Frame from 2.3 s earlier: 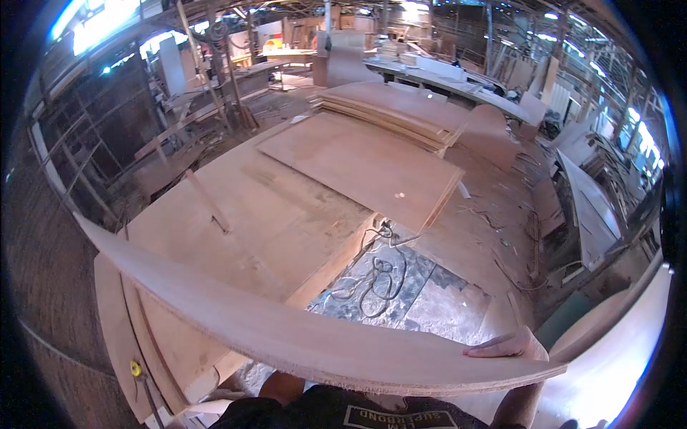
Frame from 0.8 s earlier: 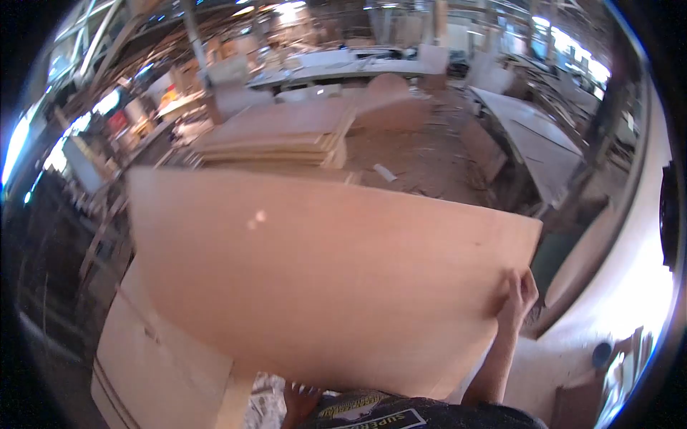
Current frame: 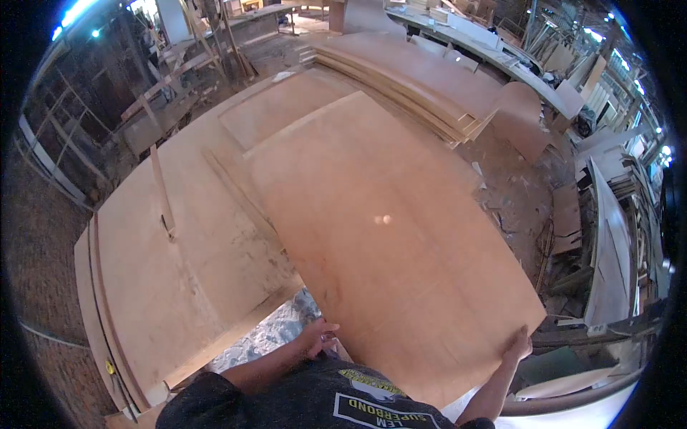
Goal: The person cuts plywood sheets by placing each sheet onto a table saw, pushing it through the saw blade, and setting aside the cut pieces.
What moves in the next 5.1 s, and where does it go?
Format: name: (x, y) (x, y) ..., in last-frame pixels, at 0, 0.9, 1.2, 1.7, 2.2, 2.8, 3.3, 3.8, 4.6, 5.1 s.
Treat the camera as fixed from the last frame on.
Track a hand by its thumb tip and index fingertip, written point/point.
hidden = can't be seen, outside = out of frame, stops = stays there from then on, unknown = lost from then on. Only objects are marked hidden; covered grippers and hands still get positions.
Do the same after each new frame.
tan plywood sheet: (386, 241) (370, 179) (365, 160) stops
pale plywood strip: (238, 193) (238, 193) (238, 193) (240, 210) (222, 193) (183, 174) (218, 152) (205, 153) (230, 145) (232, 178)
left hand: (337, 325)/(339, 320) (296, 205)/(289, 213) (278, 224)/(259, 230) (278, 260)/(264, 267) (256, 301)/(241, 301) (248, 392)/(247, 399) (284, 379)/(282, 383) (229, 361)/(233, 367) (238, 362)/(243, 368) (270, 383)/(277, 388)
right hand: (526, 325)/(520, 328) (482, 201)/(483, 202) (471, 224)/(474, 221) (392, 224)/(391, 220) (237, 270)/(237, 247) (195, 178)/(183, 174) (256, 141)/(238, 140) (215, 140)/(199, 144) (251, 177)/(254, 162) (228, 204)/(234, 197)

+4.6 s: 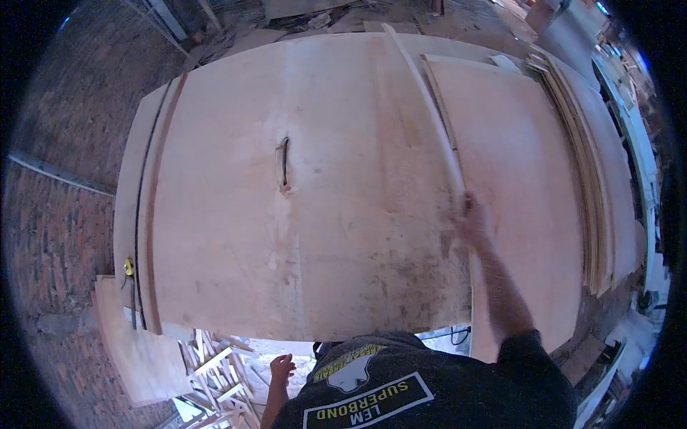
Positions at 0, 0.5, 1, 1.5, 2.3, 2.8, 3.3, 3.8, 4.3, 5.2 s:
reddish plywood sheet: (606, 166) (606, 166) (606, 166) (606, 166) (606, 166) (606, 166) (606, 166) (606, 166) (606, 166) (596, 197)
pale plywood strip: (439, 127) (396, 158) (403, 134) (212, 403) hidden hidden hidden hidden hidden hidden
tan plywood strip: (406, 102) (406, 102) (420, 99) (228, 321) hidden hidden hidden hidden hidden hidden
left hand: (291, 355)/(290, 357) (311, 387)/(312, 389) (314, 401)/(320, 403) outside outside outside (539, 397)/(537, 393) (595, 351)/(592, 352) (611, 287)/(606, 291) (615, 289)/(611, 290)
right hand: (454, 213)/(466, 192) (389, 195)/(399, 187) (407, 214)/(420, 192) (281, 402)/(264, 390) outside outside outside (550, 409)/(549, 409) (580, 366)/(579, 365) (631, 260)/(631, 260)

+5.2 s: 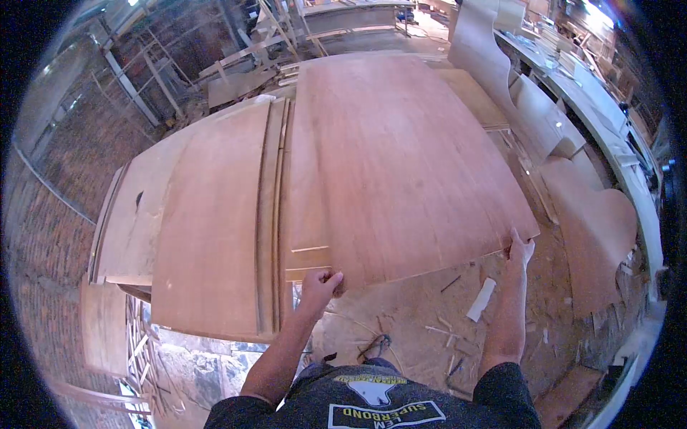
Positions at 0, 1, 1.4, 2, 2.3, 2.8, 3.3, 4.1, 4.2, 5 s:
reddish plywood sheet: (408, 166) (283, 257) (257, 268) (251, 282) (220, 321) (172, 359) (119, 341) (103, 333) (104, 332) (105, 316)
left hand: (341, 275)/(340, 279) (173, 329)/(182, 332) (223, 368)/(238, 367) (175, 375)/(183, 370) (151, 396)/(158, 394) (133, 403)/(140, 411) (123, 418)/(128, 425) (110, 402)/(114, 405) (111, 401)/(115, 404) (113, 386)/(117, 389)
right hand: (513, 229)/(524, 231) (288, 410)/(280, 405) (255, 404)/(245, 398) (300, 407)/(310, 400) (304, 369)/(295, 352) (233, 385)/(233, 369) (131, 341)/(131, 327) (115, 297)/(118, 294) (116, 297)/(119, 293) (121, 295)/(123, 284)

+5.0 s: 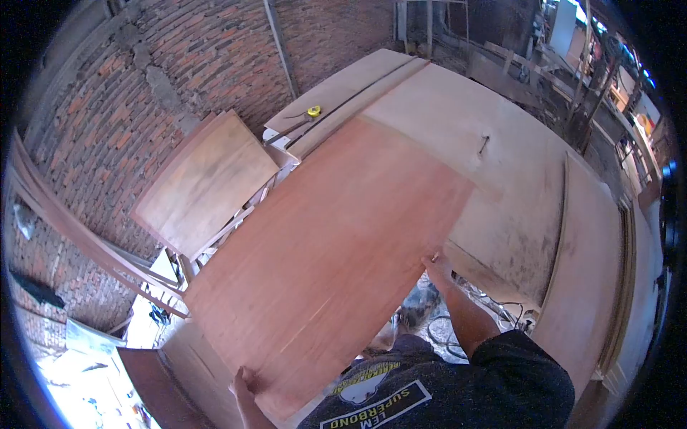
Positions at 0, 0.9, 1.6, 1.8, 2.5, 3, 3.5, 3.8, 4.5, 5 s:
reddish plywood sheet: (327, 252) (358, 224) (375, 208) (380, 202) (391, 195) (381, 207) (388, 199) (402, 184) (426, 159) (438, 144)
left hand: (239, 368)/(245, 373) (259, 344)/(269, 345) (272, 324)/(283, 327) (278, 319)/(288, 322) (291, 313)/(299, 316) (301, 323)/(306, 324) (305, 315)/(310, 317) (320, 299)/(326, 301) (356, 259)/(360, 262) (377, 234)/(380, 237)
right hand: (424, 259)/(437, 246) (438, 235)/(440, 229) (445, 219)/(459, 209) (450, 213)/(462, 205) (453, 217)/(459, 215) (400, 291)/(420, 271) (399, 289)/(423, 268) (415, 269)/(437, 248) (442, 230)/(459, 212) (458, 208)/(472, 190)

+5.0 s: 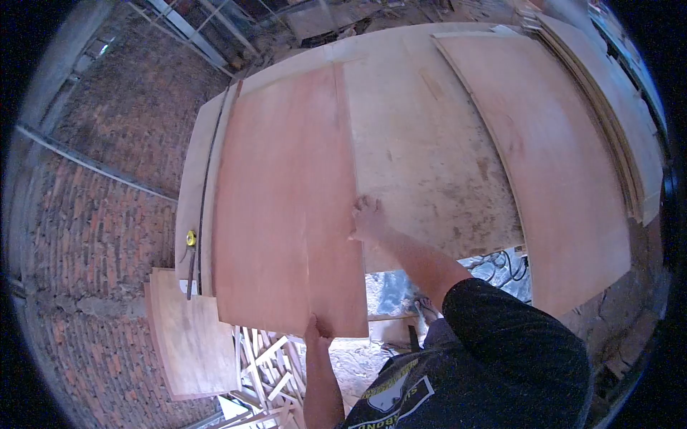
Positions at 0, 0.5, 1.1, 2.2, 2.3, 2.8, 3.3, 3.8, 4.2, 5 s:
reddish plywood sheet: (284, 193) (276, 213) (268, 224) (269, 149) (271, 145) (260, 139) (264, 137) (269, 118) (275, 103) (283, 86)
reddish plywood strip: hidden hidden hidden hidden hidden hidden hidden hidden (305, 83) (315, 70)
left hand: (311, 315)/(316, 314) (296, 346)/(277, 340) (278, 332)/(265, 314) (272, 257)/(263, 240) (272, 249)/(264, 231) (273, 223)/(264, 207) (273, 221)/(266, 204) (272, 197)/(266, 180) (273, 175)/(267, 160) (275, 142)/(270, 131)
right hand: (354, 239)/(354, 205) (367, 325)/(366, 300) (359, 340)/(357, 331) (356, 245)/(355, 238) (355, 235)/(355, 227) (351, 208)/(353, 198) (356, 204)/(354, 197) (349, 172)/(349, 167) (346, 146)/(348, 143) (356, 118)/(357, 114)

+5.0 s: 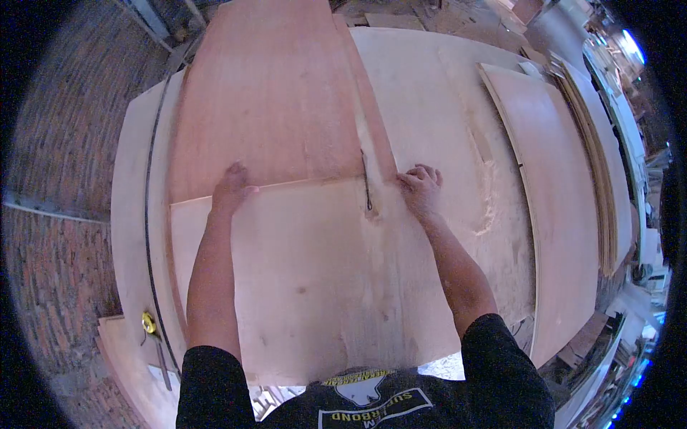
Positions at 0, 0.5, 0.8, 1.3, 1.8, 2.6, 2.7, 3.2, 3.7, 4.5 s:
reddish plywood sheet: (268, 94) (273, 74) (275, 67) (304, 30) (383, 36) (463, 176) (483, 188) (557, 221) (574, 222) (561, 223)
reddish plywood strip: (370, 102) (384, 81) (385, 74) (449, 129) (527, 296) stops
left hand: (255, 192)/(243, 169) (253, 160)/(241, 133) (227, 141)/(220, 113) (231, 61)/(230, 57) (364, 84)/(356, 82) (241, 311)/(312, 313) (279, 304)/(354, 300) (505, 312)/(490, 286) (532, 293)/(525, 280) (491, 252)/(486, 253)
right hand: (400, 183)/(401, 176) (419, 158)/(422, 149) (402, 137)/(411, 129) (463, 219)/(476, 207) (461, 100)/(433, 104) (547, 242)/(526, 216) (560, 252)/(539, 226) (601, 269)/(592, 248) (598, 287)/(596, 285) (575, 292)/(573, 288)

